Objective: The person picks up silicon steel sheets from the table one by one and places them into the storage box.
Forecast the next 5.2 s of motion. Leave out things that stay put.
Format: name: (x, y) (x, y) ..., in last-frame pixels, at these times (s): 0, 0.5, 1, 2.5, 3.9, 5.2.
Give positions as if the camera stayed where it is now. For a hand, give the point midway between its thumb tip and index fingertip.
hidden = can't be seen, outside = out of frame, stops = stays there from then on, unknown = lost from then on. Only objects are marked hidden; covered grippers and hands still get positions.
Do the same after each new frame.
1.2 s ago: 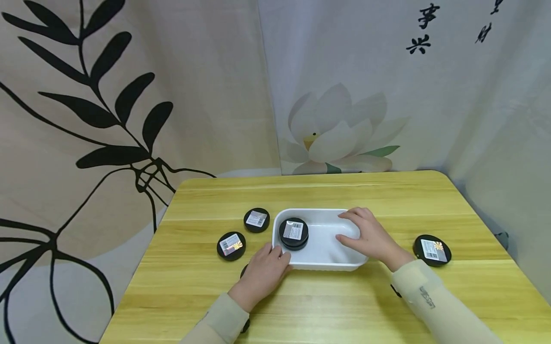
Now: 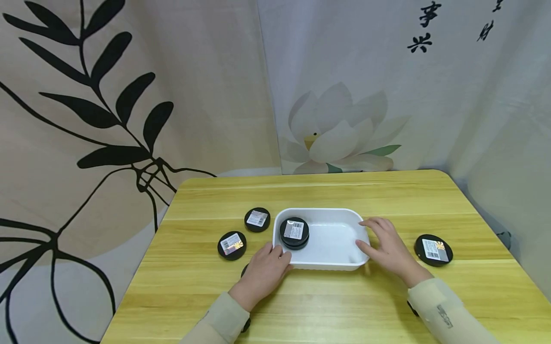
right hand: (352, 232) (362, 234) (371, 234) (411, 241) (429, 247) (429, 243)

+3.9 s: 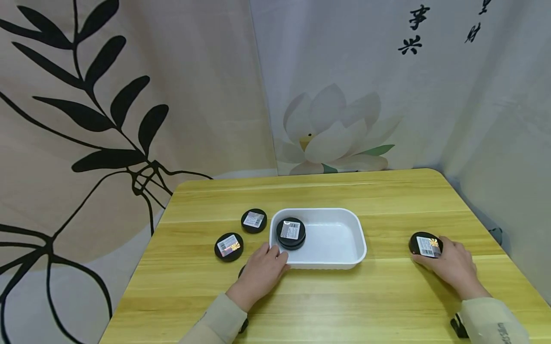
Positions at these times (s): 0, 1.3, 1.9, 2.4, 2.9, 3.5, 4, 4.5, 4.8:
black round steel disc with barcode label: (426, 246) (427, 242) (420, 236) (413, 231) (407, 229) (400, 226) (389, 223) (377, 219) (372, 218)
right hand: (423, 244) (423, 241) (417, 236) (409, 232) (402, 230) (394, 227) (384, 222) (372, 219) (366, 218)

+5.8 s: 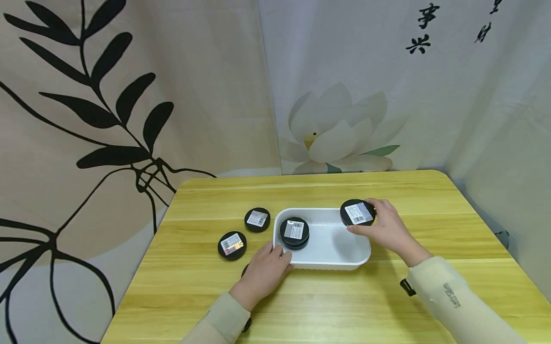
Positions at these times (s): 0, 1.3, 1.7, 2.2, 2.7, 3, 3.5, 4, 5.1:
black round steel disc with barcode label: (357, 213) (339, 208) (331, 208) (323, 210) (317, 210) (314, 212) (309, 213) (305, 215) (295, 223)
right hand: (352, 213) (334, 209) (325, 209) (317, 211) (311, 211) (308, 213) (303, 215) (299, 215) (290, 223)

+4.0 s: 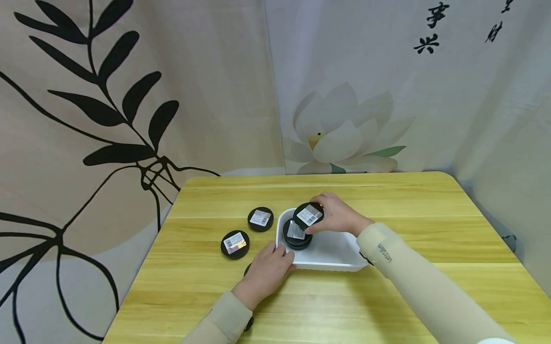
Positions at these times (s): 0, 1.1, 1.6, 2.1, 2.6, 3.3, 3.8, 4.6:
black round steel disc with barcode label: (308, 216) (299, 224) stops
right hand: (302, 216) (293, 224) (291, 224) (289, 225) (291, 227) (291, 227) (290, 228) (296, 225)

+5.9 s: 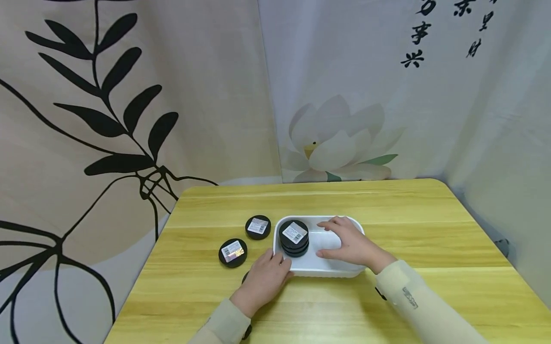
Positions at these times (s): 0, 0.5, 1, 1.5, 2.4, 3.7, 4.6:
left hand: (285, 270) (284, 271) (284, 270) (284, 271) (284, 271) (286, 273) (271, 261)
right hand: (312, 238) (319, 243) (322, 250) (329, 257) (339, 269) (346, 277) (345, 278)

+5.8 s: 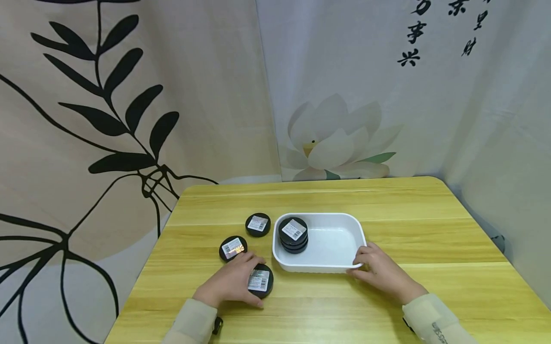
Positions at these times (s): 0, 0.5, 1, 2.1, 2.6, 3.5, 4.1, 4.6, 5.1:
black round steel disc with barcode label: (258, 280) (258, 280) (259, 279) (264, 270) (264, 266) (270, 255) (274, 251) (281, 246) (289, 243)
left hand: (260, 281) (258, 281) (259, 279) (264, 270) (263, 266) (270, 256) (274, 252) (279, 246) (288, 242)

